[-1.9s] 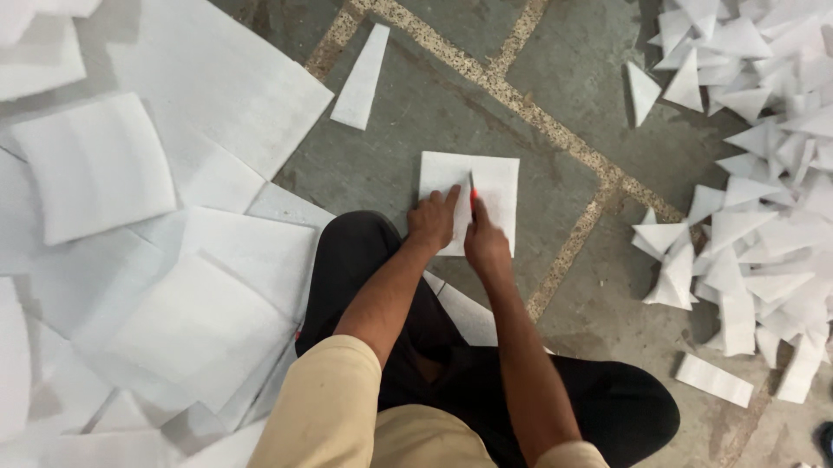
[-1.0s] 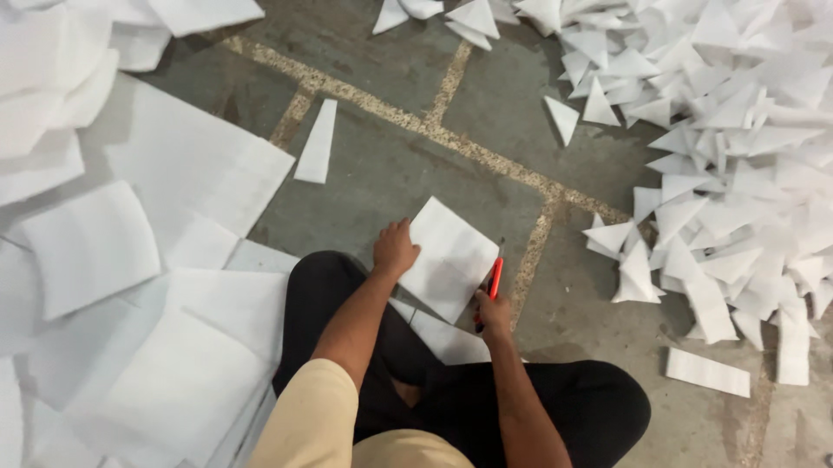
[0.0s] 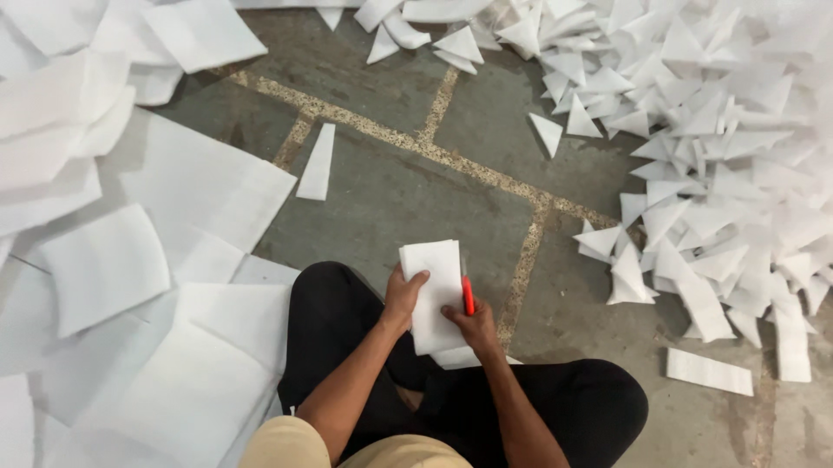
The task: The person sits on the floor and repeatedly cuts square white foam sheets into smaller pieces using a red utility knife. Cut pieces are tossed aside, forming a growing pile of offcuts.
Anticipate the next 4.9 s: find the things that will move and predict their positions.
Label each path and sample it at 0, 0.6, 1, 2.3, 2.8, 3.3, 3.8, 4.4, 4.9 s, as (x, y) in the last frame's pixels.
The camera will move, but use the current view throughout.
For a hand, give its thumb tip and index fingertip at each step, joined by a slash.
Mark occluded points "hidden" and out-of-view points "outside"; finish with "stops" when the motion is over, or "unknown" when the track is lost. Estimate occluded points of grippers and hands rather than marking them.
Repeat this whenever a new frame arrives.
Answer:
red utility knife: (467, 294) (443, 343) (541, 314) (502, 293) (503, 301) (561, 314) (563, 306) (545, 295) (461, 275)
square white foam sheet: (433, 295) (428, 357) (398, 283) hidden hidden hidden hidden hidden hidden
square white foam sheet: (180, 396) (180, 396) (180, 396) (218, 378) (238, 232) (476, 280) (477, 320) (415, 246) (429, 237)
left hand: (427, 277)/(426, 263) (418, 369)/(426, 332) (409, 297)/(392, 273) (195, 380)/(132, 407) (209, 220)/(189, 211) (430, 299)/(431, 281) (445, 274)/(450, 276) (395, 254)/(365, 248) (407, 266)/(409, 225)
right hand: (444, 309)/(448, 307) (436, 366)/(446, 329) (503, 316)/(508, 318) (486, 303)/(484, 308) (488, 319)/(494, 313) (534, 307)/(543, 299) (521, 308)/(522, 302) (523, 303)/(535, 292) (462, 303)/(467, 272)

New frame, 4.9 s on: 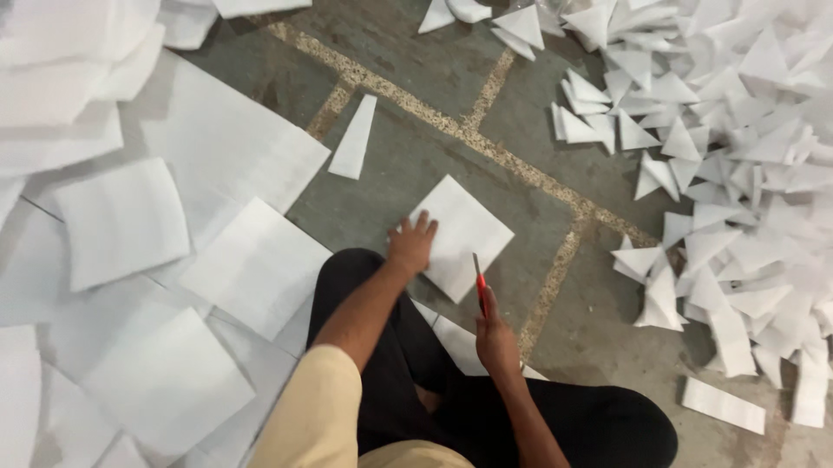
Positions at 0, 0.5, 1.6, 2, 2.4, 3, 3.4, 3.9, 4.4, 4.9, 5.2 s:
red utility knife: (482, 285) (456, 194) (465, 289) (456, 195) (454, 202) (469, 294) (454, 209) (461, 264) (463, 300) (460, 217) (458, 207)
square white foam sheet: (453, 238) (454, 235) (447, 222) (454, 231) (453, 229) (454, 228) (452, 230) (453, 230) (444, 222) (454, 229) (456, 232)
left hand: (423, 262)/(431, 218) (436, 241)/(438, 217) (433, 258)/(431, 222) (433, 248)/(437, 215) (433, 249)/(437, 214) (444, 264)/(435, 222) (442, 264)/(435, 214) (444, 263)/(436, 213) (433, 254)/(437, 234) (435, 255)/(443, 216) (437, 249)/(444, 217)
right hand: (478, 314)/(489, 283) (457, 222)/(460, 193) (469, 321)/(473, 288) (458, 223)/(461, 197) (458, 227)/(458, 203) (472, 327)/(477, 297) (456, 236)/(458, 209) (462, 284)/(464, 262) (465, 333)/(470, 299) (461, 245)/(467, 219) (459, 231)/(463, 207)

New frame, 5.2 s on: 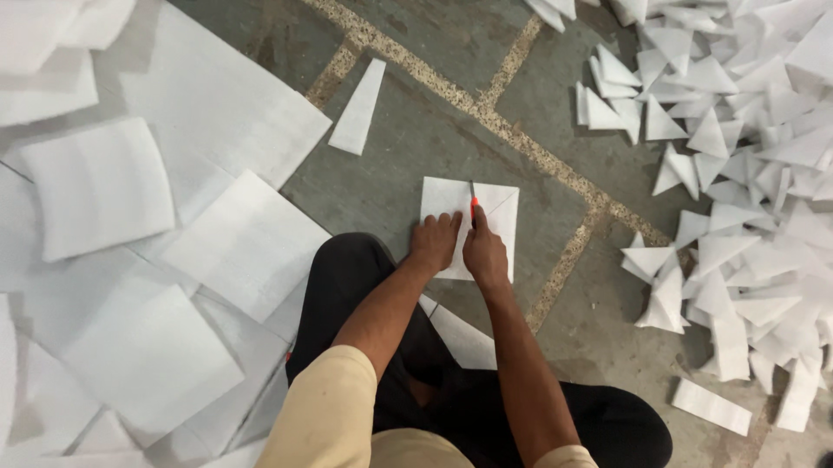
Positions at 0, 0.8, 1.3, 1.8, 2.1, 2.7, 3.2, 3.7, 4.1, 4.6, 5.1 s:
red utility knife: (474, 204) (525, 279) (522, 277) (502, 272) (482, 302) (497, 356) (506, 340) (544, 343) (565, 347) (505, 304) (542, 308)
square white foam sheet: (469, 230) (482, 256) (487, 275) (469, 265) (445, 295) (474, 360) (445, 328) (536, 355) hidden hidden hidden
square white foam sheet: (246, 246) (246, 246) (246, 246) (246, 246) (246, 246) (246, 246) (246, 246) (246, 246) (246, 246) (246, 246) (433, 147)
left hand: (445, 244)/(457, 211) (442, 256)/(452, 229) (487, 268)/(476, 241) (462, 262)/(464, 248) (438, 268)/(433, 246) (462, 380)/(476, 332) (441, 360)/(446, 301) (593, 354)/(623, 308) (520, 243)/(512, 188) (238, 263)/(170, 223) (366, 177)/(352, 140)
right hand: (472, 230)/(478, 204) (508, 294)/(516, 288) (499, 284)/(495, 282) (481, 282)/(478, 277) (458, 316)/(461, 311) (451, 333)/(467, 313) (464, 349)/(471, 332) (550, 342)/(533, 325) (565, 347)/(549, 333) (494, 323)/(503, 308) (524, 323)/(531, 310)

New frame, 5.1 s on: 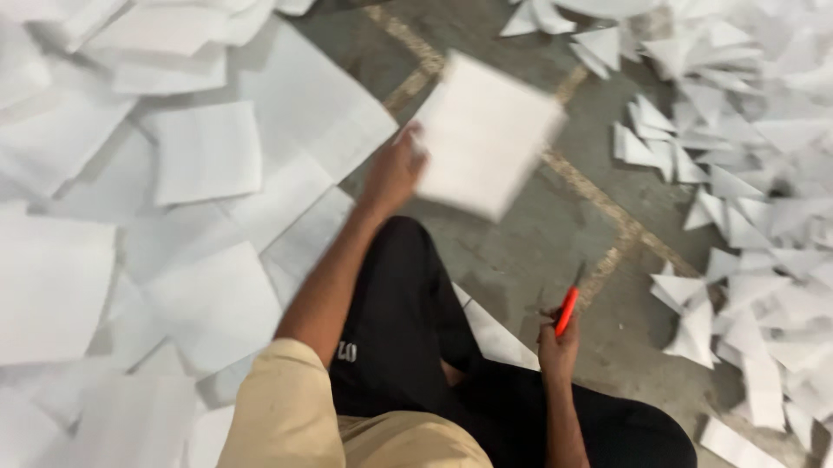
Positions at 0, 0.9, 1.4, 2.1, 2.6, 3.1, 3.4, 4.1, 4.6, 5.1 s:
red utility knife: (568, 311) (622, 340) (532, 285) (517, 184) (512, 216) (504, 297) (508, 257) (512, 179) (506, 309) (515, 204)
square white foam sheet: (482, 135) (543, 332) (509, 208) (508, 217) (507, 218) (506, 210) (503, 208) (507, 209) (509, 214) (507, 216)
left hand: (423, 163)/(416, 133) (521, 294)/(521, 293) (486, 235)/(492, 196) (483, 222)/(489, 203) (482, 222)/(488, 203) (483, 245)/(482, 225) (481, 246)/(486, 199) (485, 240)/(492, 198) (489, 253)/(493, 206) (490, 250)/(491, 206)
right hand: (549, 324)/(557, 313) (610, 337)/(598, 329) (523, 301)/(537, 285) (511, 210)/(520, 183) (511, 238)/(515, 216) (502, 327)/(511, 297) (507, 286)/(517, 258) (510, 201)/(515, 180) (508, 335)/(513, 305) (511, 230)/(519, 206)

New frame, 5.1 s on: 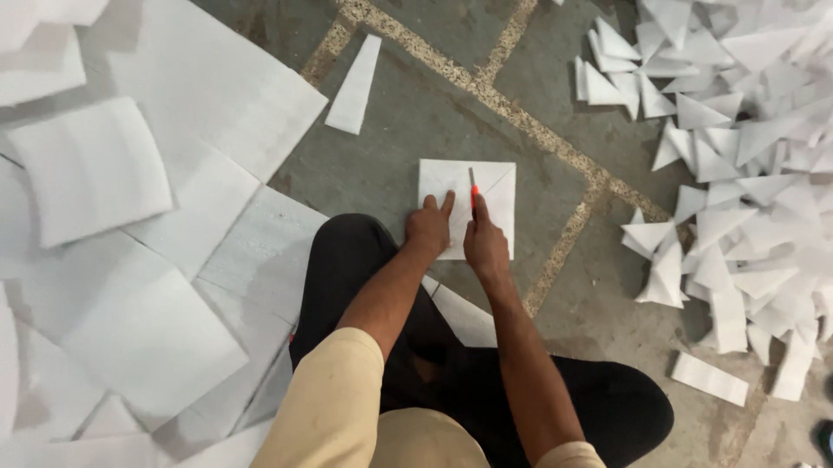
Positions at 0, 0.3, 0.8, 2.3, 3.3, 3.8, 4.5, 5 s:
red utility knife: (475, 194) (469, 184) (466, 303) (487, 296) (494, 274) (467, 316) (519, 304) (474, 316)
square white foam sheet: (466, 211) (467, 207) (467, 199) (467, 217) (462, 267) (442, 248) (441, 284) (463, 339)
left hand: (450, 242)/(449, 191) (449, 239)/(448, 189) (447, 225)/(445, 207) (445, 225)/(456, 202) (468, 269)/(463, 250) (437, 256)/(434, 233) (447, 307)/(432, 261) (465, 377)/(476, 326)
right hand: (472, 224)/(479, 195) (470, 215)/(475, 187) (468, 335)/(474, 301) (487, 320)/(495, 301) (475, 281)/(475, 268) (445, 326)/(462, 314) (490, 315)/(505, 311) (478, 332)/(484, 313)

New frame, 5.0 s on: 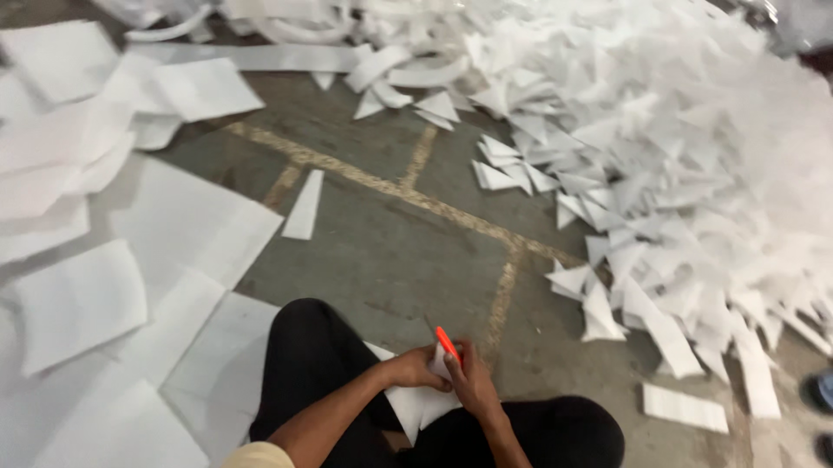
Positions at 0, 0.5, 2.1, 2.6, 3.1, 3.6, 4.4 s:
red utility knife: (446, 343) (528, 339) hidden hidden (397, 261) (418, 274) hidden
square white foam sheet: outside outside outside outside outside (111, 304) hidden
left hand: (447, 390)/(451, 353) (590, 197)/(620, 155) outside outside outside (52, 464)/(58, 446) outside
right hand: (451, 354)/(457, 341) (529, 336)/(515, 336) unknown

